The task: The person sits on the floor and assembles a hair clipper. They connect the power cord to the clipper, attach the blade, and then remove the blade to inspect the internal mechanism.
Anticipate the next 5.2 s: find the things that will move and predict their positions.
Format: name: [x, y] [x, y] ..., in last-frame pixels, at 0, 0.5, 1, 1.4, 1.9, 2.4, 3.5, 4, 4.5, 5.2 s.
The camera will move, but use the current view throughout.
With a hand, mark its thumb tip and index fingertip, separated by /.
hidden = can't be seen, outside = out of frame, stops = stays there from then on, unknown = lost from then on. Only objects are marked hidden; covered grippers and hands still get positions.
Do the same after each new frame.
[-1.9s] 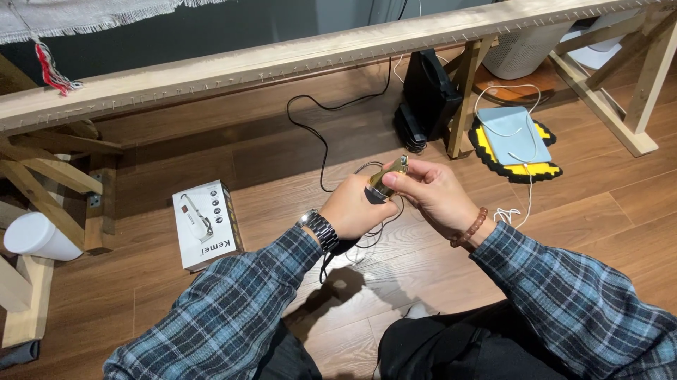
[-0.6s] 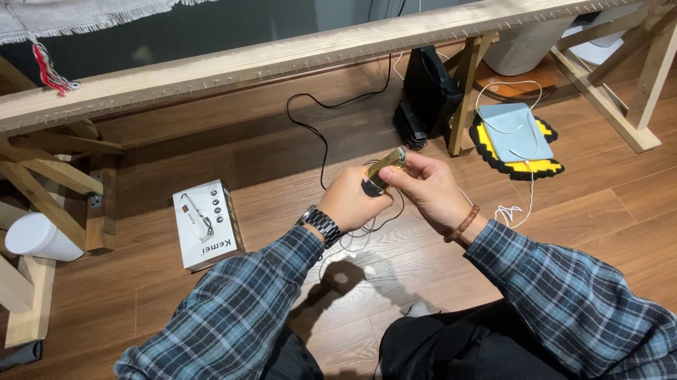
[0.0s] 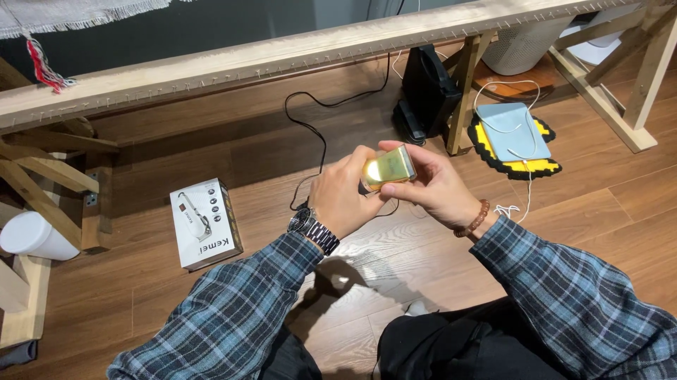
gold and black hair clipper: [374, 176] [358, 175] [357, 184] [354, 184] [355, 196] [357, 197] [358, 209] [356, 208] [352, 204] [359, 183]
thin black clipper power cord: [385, 213] [364, 223] [367, 231] [364, 243] [358, 254] [354, 254] [348, 269] [347, 267] [348, 259] [353, 238]
left hand: [391, 189]/[374, 163] [385, 174]/[365, 157] [367, 162]/[366, 158] [351, 150]/[375, 167] [349, 156]/[378, 182] [354, 154]/[383, 181] [356, 163]/[383, 203] [351, 165]/[380, 194] [348, 158]/[374, 200] [371, 154]/[367, 186]
right hand: [380, 194]/[382, 143] [392, 172]/[388, 148] [395, 162]/[387, 148] [391, 166]/[384, 155] [384, 177]/[389, 164] [382, 176]/[389, 171] [382, 176]/[388, 176] [381, 178]/[387, 174] [376, 178]/[385, 144] [386, 174]/[403, 133]

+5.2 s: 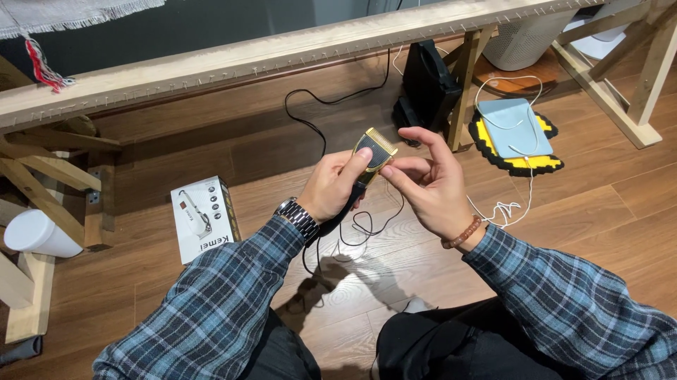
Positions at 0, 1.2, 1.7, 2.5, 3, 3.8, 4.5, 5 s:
gold and black hair clipper: [360, 179] [364, 168] [369, 164] [376, 159] [376, 160] [381, 153] [376, 167] [376, 157]
thin black clipper power cord: [353, 234] [359, 228] [361, 228] [366, 228] [366, 234] [368, 243] [367, 239] [366, 237]
left hand: [371, 150]/[368, 183] [385, 166]/[364, 175] [384, 163]/[366, 165] [373, 154]/[370, 170] [382, 158]/[373, 176] [378, 151]/[382, 170] [374, 153]/[383, 168] [373, 157]/[380, 173]
right hand: [386, 170]/[404, 128] [399, 157]/[395, 145] [393, 163]/[387, 148] [380, 161]/[376, 139] [387, 155]/[378, 147] [383, 149]/[375, 140] [377, 158]/[373, 135] [377, 164]/[373, 136]

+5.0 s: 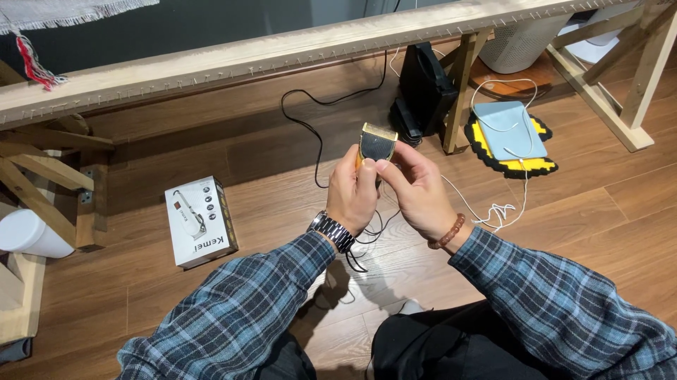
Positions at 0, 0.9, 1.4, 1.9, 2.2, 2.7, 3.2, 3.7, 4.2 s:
gold and black hair clipper: [376, 158] [377, 153] [379, 164] [384, 168] [381, 164] [374, 182] [378, 169] [381, 169] [386, 184]
thin black clipper power cord: [365, 239] [364, 235] [376, 227] [391, 213] [380, 222] [368, 256] [370, 254] [371, 254] [381, 280]
left hand: [372, 158]/[379, 174] [376, 158]/[375, 168] [387, 171]/[372, 150] [394, 176]/[377, 167] [388, 173]/[371, 162] [375, 164]/[383, 171] [387, 170]/[383, 180] [386, 169]/[385, 177] [390, 177]/[388, 189]
right hand: [376, 165]/[372, 138] [382, 163]/[390, 136] [396, 161]/[399, 140] [396, 168]/[402, 134] [397, 164]/[413, 124] [384, 171]/[378, 147] [383, 175]/[374, 152] [384, 174]/[375, 156] [389, 182]/[384, 181]

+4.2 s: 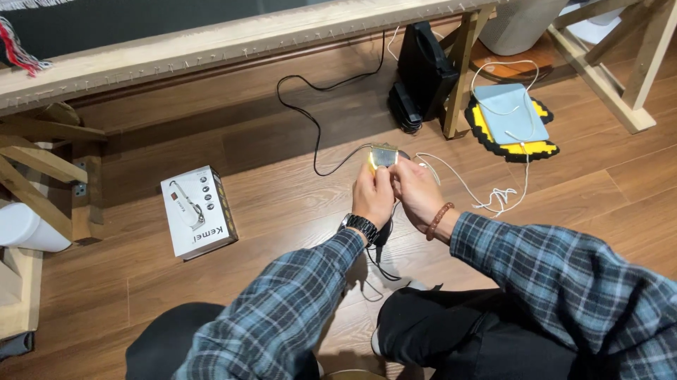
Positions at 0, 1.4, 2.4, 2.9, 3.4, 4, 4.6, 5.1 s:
gold and black hair clipper: [383, 172] [368, 221] [370, 214] [368, 214] [374, 209] [373, 206] [373, 208] [382, 178]
thin black clipper power cord: [379, 269] [362, 280] [370, 274] [376, 265] [378, 261] [377, 263] [380, 263] [370, 241]
left hand: [387, 166]/[385, 178] [366, 190]/[375, 212] [366, 188]/[376, 205] [366, 184]/[376, 195] [370, 181]/[378, 194] [371, 178]/[377, 192] [368, 173]/[382, 188] [391, 181]/[384, 168]
right hand: [386, 170]/[380, 170] [372, 196]/[366, 202] [374, 193]/[368, 199] [372, 196]/[365, 187] [382, 182]/[374, 188] [379, 183]/[371, 188] [381, 183]/[373, 182] [397, 180]/[394, 169]

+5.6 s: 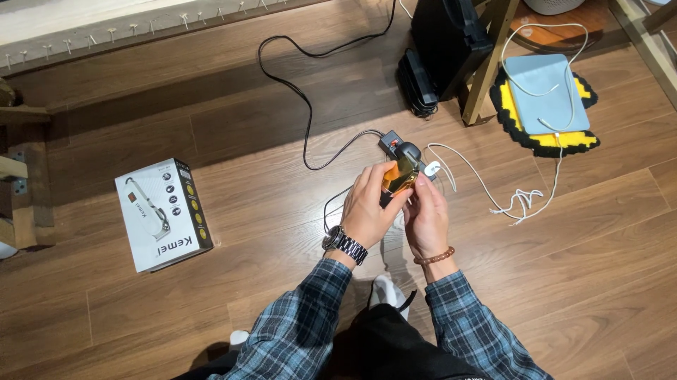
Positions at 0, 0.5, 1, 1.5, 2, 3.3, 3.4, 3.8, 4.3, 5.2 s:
gold and black hair clipper: [395, 184] [391, 190] [395, 194] [389, 193] [391, 191] [386, 190] [386, 190] [392, 194] [391, 193] [381, 205]
thin black clipper power cord: [329, 206] [317, 195] [316, 191] [307, 168] [301, 157] hidden hidden [321, 188] [320, 189] [382, 244]
left hand: [410, 193]/[395, 163] [404, 206]/[401, 171] [409, 209]/[411, 172] [406, 203]/[417, 171] [403, 201]/[422, 169] [406, 211]/[407, 173] [406, 211]/[407, 172] [410, 217]/[412, 166] [410, 215]/[413, 170] [381, 165]/[392, 178]
right hand: [421, 182]/[411, 166] [423, 194]/[424, 166] [425, 198]/[433, 167] [430, 213]/[438, 164] [428, 214]/[439, 160] [417, 204]/[428, 167] [415, 205]/[425, 166] [407, 208]/[420, 168] [408, 205]/[422, 167] [414, 184]/[412, 165]

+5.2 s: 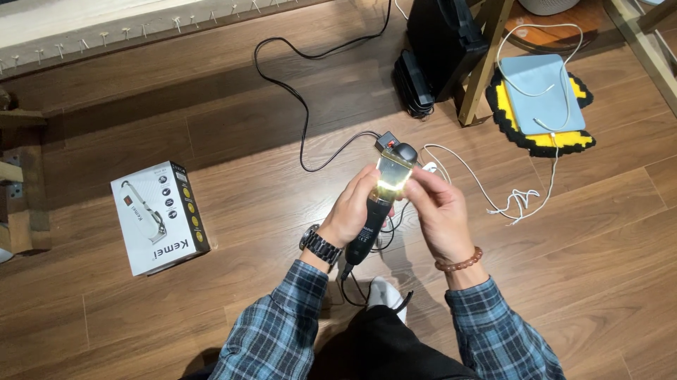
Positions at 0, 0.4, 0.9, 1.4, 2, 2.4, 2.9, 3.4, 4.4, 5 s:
gold and black hair clipper: [378, 206] [380, 201] [381, 210] [384, 202] [385, 207] [373, 212] [367, 209] [352, 186] [315, 180] [370, 199]
thin black clipper power cord: [379, 245] [374, 239] [364, 291] [371, 284] [375, 290] [370, 297] [368, 293] [384, 241] [380, 215] [413, 210]
left hand: [377, 167]/[388, 179] [386, 168]/[390, 198] [385, 167]/[396, 185] [390, 179]/[394, 197] [394, 184]/[395, 187] [373, 162]/[386, 185] [386, 175]/[379, 175] [359, 171]/[349, 163] [336, 161]/[315, 164] [377, 179]/[369, 183]
right hand: [410, 185]/[409, 166] [397, 187]/[389, 179] [398, 181]/[389, 174] [401, 179]/[388, 195] [405, 174]/[389, 184] [398, 179]/[381, 168] [386, 188]/[383, 167] [391, 208]/[373, 215] [367, 235]/[386, 214] [379, 208]/[366, 204]

